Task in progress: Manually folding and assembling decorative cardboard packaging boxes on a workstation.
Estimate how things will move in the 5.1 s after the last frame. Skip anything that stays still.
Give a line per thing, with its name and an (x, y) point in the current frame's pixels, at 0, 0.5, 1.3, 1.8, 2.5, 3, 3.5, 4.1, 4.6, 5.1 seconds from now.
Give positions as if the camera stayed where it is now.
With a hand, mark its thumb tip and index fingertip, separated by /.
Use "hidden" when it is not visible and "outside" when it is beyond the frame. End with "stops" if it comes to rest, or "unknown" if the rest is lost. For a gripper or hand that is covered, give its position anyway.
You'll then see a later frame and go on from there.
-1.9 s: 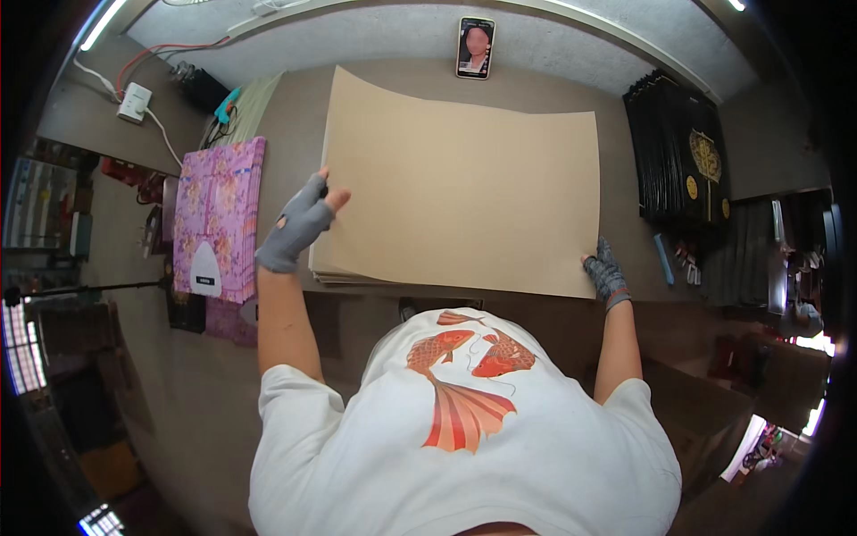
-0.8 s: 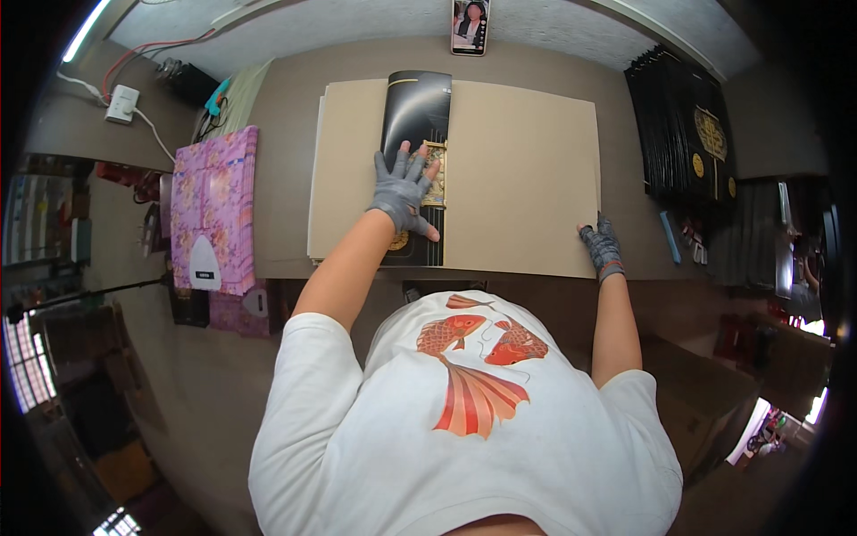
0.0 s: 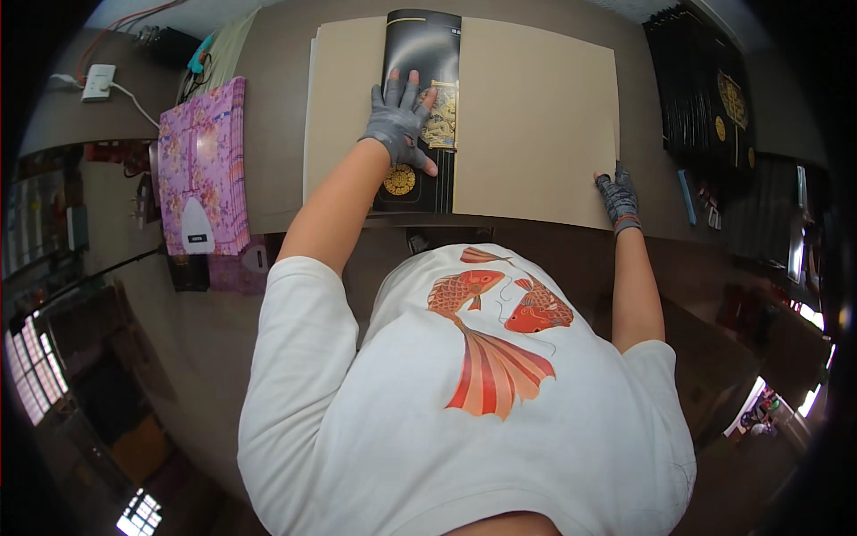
black and gold printed cardboard sheet: (490, 118) (492, 117) (462, 114) stops
left hand: (430, 172)/(431, 88) (432, 177)/(431, 91) (438, 176)/(433, 90) (438, 173)/(436, 89) (438, 175)/(435, 89) (439, 176)/(437, 88) (438, 176)/(437, 88) (455, 174)/(449, 94) (453, 175)/(446, 96) (451, 170)/(454, 103)
right hand: (594, 171)/(611, 161) (598, 177)/(620, 166) (475, 153)/(484, 116) (477, 140)/(493, 98) (462, 151)/(481, 106) (455, 150)/(473, 106) unknown

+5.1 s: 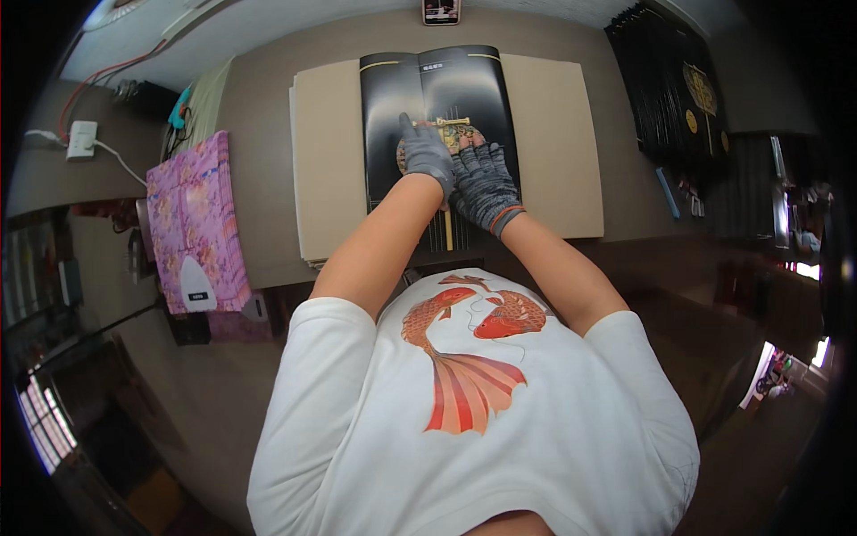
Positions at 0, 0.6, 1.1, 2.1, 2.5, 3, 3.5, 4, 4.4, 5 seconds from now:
left hand: (440, 206)/(434, 140) (437, 211)/(430, 149) (440, 211)/(430, 158) (442, 210)/(431, 140) (422, 141)/(427, 91) (418, 97)/(409, 52) (423, 297)/(412, 243) (415, 208)/(410, 172) (446, 213)/(434, 151) (432, 221)/(422, 161)
right hand: (449, 192)/(456, 147) (455, 141)/(467, 98) (469, 47)/(486, 27) (449, 174)/(451, 148) (448, 188)/(448, 157) (446, 189)/(445, 161) (448, 169)/(447, 146) (447, 167)/(443, 141) (444, 176)/(445, 144) (457, 91)/(465, 65)

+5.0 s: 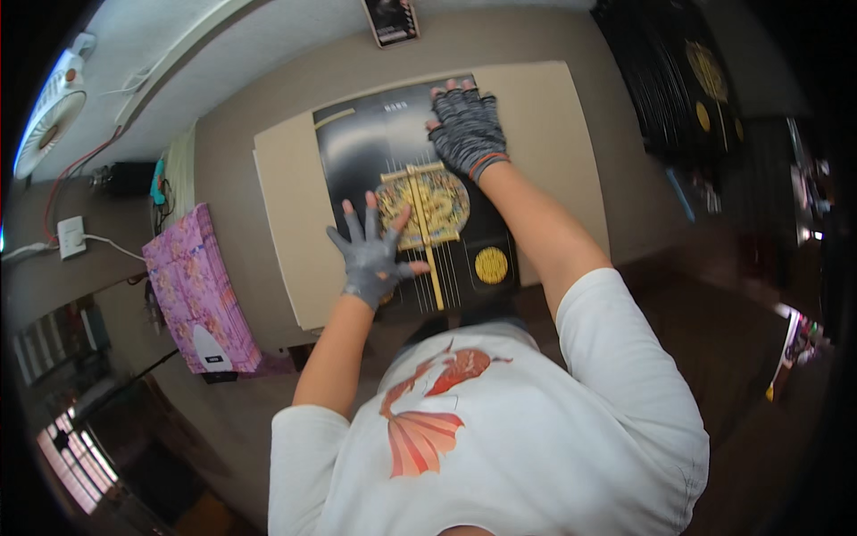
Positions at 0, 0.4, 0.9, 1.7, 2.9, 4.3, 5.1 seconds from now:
black and gold printed cardboard sheet: (416, 196) (425, 202) (425, 193) (551, 151) (687, 79) stops
black and gold printed cardboard sheet: (428, 190) (428, 190) (428, 190) (428, 190) (434, 192) (429, 193) (460, 186)
left hand: (424, 271)/(406, 208) (432, 276)/(413, 213) (415, 253)/(385, 210) (483, 275)/(486, 273) (321, 288)/(287, 283) (281, 233)/(285, 224) (421, 266)/(406, 169)
right hand: (434, 121)/(439, 88) (446, 108)/(452, 74) (487, 284)/(501, 242) (590, 235)/(585, 236) (575, 243)/(607, 209) (589, 193)/(592, 177) (590, 192)/(591, 179)

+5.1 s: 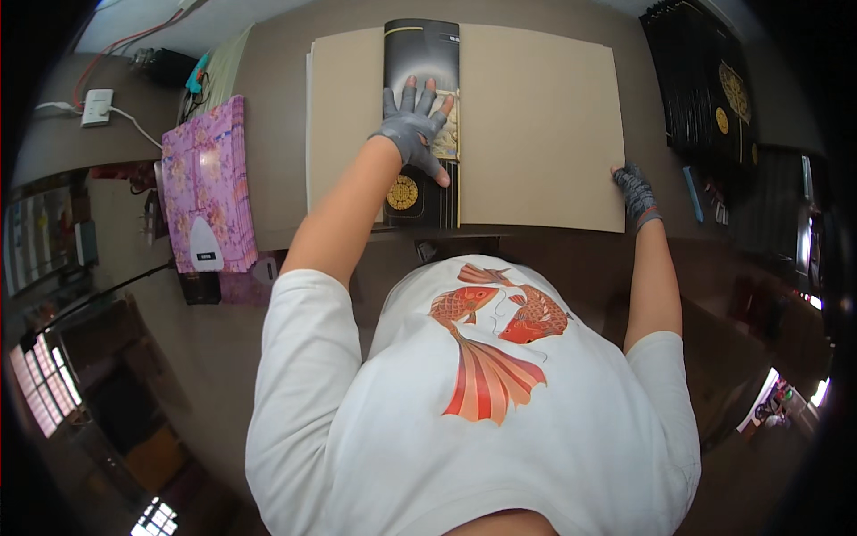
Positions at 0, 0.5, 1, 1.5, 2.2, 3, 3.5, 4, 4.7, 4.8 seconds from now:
black and gold printed cardboard sheet: (493, 127) (492, 128) (496, 127) (469, 122) stops
right hand: (610, 167)/(612, 158) (609, 166)/(614, 161) (612, 165)/(616, 158) (495, 138)/(508, 95) (469, 167)/(482, 118) (481, 163)/(486, 114) (472, 171)/(481, 120) (474, 170)/(481, 119) unknown

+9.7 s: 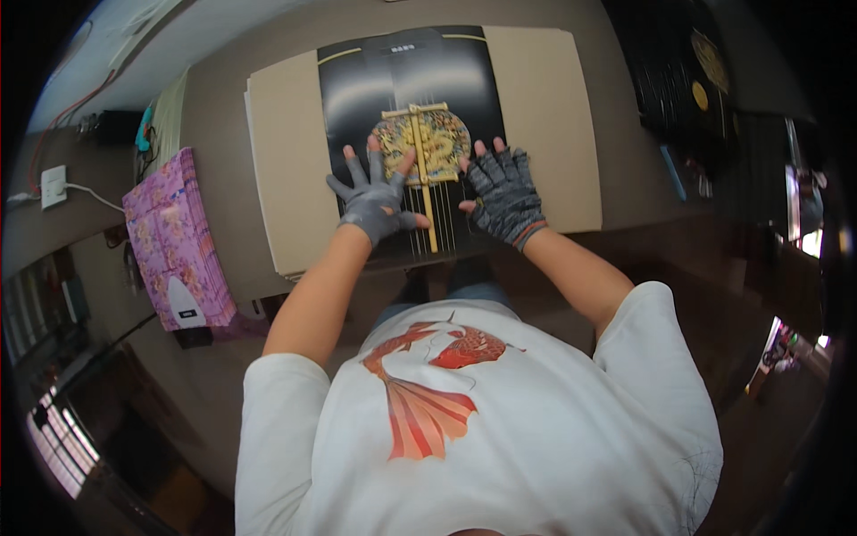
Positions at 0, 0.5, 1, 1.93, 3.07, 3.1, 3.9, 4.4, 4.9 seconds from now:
black and gold printed cardboard sheet: (416, 141) (414, 140) (420, 142) (704, 78) (692, 56) stops
black and gold printed cardboard sheet: (423, 142) (423, 142) (423, 142) (423, 142) (422, 136) (426, 135) (427, 138) (460, 131) (457, 132)
left hand: (425, 228)/(410, 153) (411, 214)/(397, 158) (384, 269)/(358, 237) (446, 217)/(444, 213) (266, 228)/(264, 221) (262, 228)/(267, 219) (266, 171)/(251, 143) (426, 200)/(403, 125) (408, 209)/(392, 124)
right hand: (465, 199)/(466, 154) (506, 266)/(512, 246) (509, 217)/(532, 183) (699, 151)/(690, 152) (589, 181)/(607, 157) (596, 173)/(610, 155) (570, 159)/(579, 143) (572, 157)/(575, 146) (572, 152)/(577, 144)

